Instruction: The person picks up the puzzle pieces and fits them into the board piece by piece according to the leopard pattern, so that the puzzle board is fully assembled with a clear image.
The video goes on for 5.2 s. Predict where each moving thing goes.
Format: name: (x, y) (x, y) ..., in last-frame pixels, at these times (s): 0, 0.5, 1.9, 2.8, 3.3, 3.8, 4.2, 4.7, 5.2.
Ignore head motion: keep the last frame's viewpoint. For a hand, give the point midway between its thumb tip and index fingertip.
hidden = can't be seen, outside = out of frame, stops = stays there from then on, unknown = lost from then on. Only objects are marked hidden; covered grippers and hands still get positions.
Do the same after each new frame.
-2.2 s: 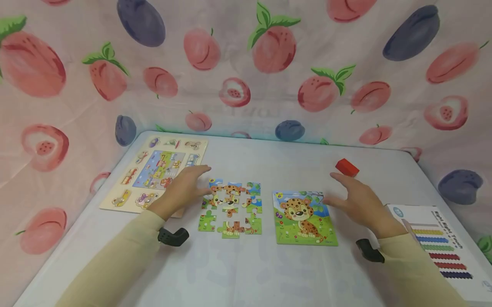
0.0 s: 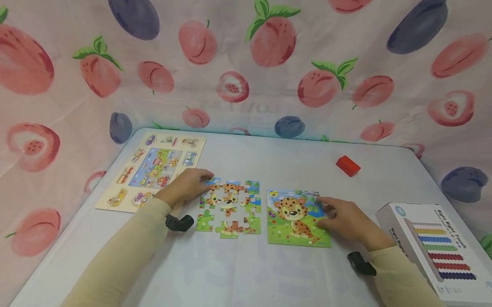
jigsaw piece with sun: (215, 183) (215, 182) (243, 186) (267, 195) (275, 196) stops
left hand: (215, 182) (214, 182) (247, 188) (270, 197) (277, 198) (279, 199) (279, 198) (277, 198) (265, 189)

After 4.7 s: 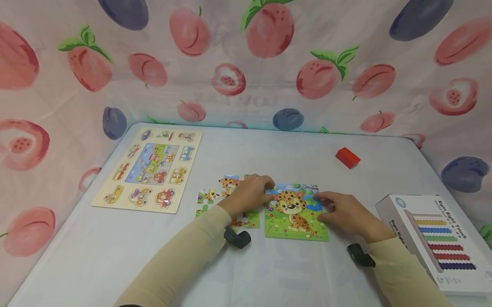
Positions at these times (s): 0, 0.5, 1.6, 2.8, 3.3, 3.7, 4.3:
left hand: (276, 192) (263, 184) (233, 180) (230, 179) (230, 179) (229, 178) (237, 179)

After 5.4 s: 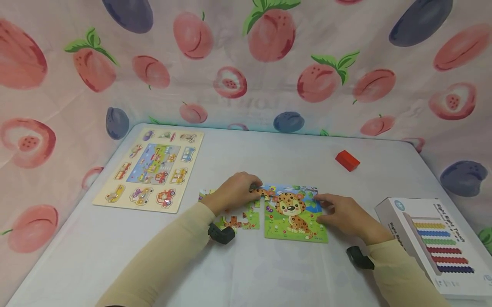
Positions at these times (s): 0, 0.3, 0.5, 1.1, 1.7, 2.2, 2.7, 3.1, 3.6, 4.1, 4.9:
jigsaw piece with leopard forehead: (264, 191) (272, 195) (276, 196) (285, 195) (291, 195) (293, 195) (294, 194) (293, 194) stops
left hand: (263, 191) (271, 192) (274, 193) (283, 194) (287, 194) (290, 194) (292, 194) (291, 193) (290, 194) (291, 194) (286, 191)

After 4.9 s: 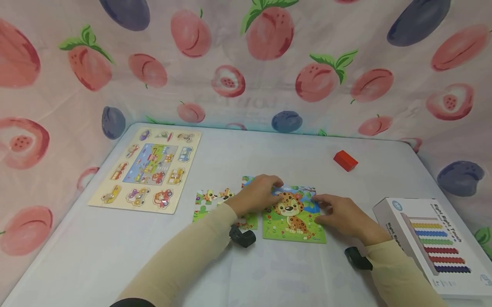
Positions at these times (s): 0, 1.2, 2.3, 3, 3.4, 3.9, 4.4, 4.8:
jigsaw piece with blue-green trees: (246, 181) (246, 181) (250, 183) (250, 182) (251, 180) (266, 183) (282, 188) (292, 191)
left hand: (284, 191) (250, 180) (247, 181) (247, 180) (249, 179) (264, 181) (279, 187) (288, 189)

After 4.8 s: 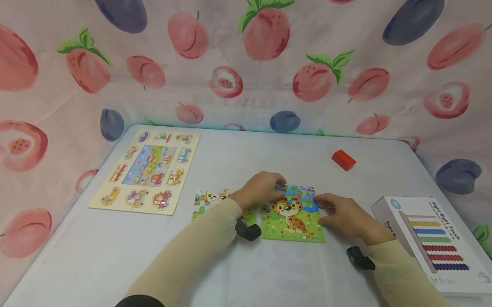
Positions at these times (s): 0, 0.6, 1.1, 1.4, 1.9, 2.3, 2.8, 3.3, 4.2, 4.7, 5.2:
jigsaw piece with blue-green trees: (290, 191) (302, 193) (306, 195) stops
left hand: (287, 189) (297, 191) (301, 192) (302, 192) (302, 192) (302, 192) (302, 192) (295, 189) (250, 193) (227, 195) (209, 195)

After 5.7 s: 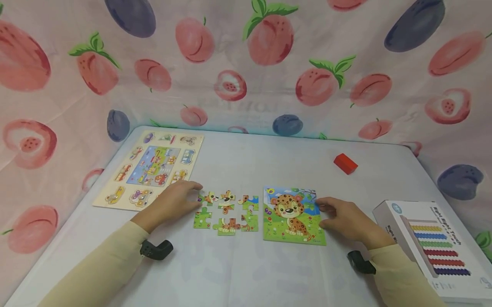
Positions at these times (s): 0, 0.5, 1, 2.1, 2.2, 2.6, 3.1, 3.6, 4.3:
jigsaw piece with leopard cheek: (207, 198) (207, 198) (207, 199) (208, 196) (208, 194) (218, 200) (236, 208) (251, 214) (265, 217)
left hand: (203, 196) (203, 196) (203, 197) (202, 196) (203, 195) (212, 200) (231, 207) (244, 212) (257, 217)

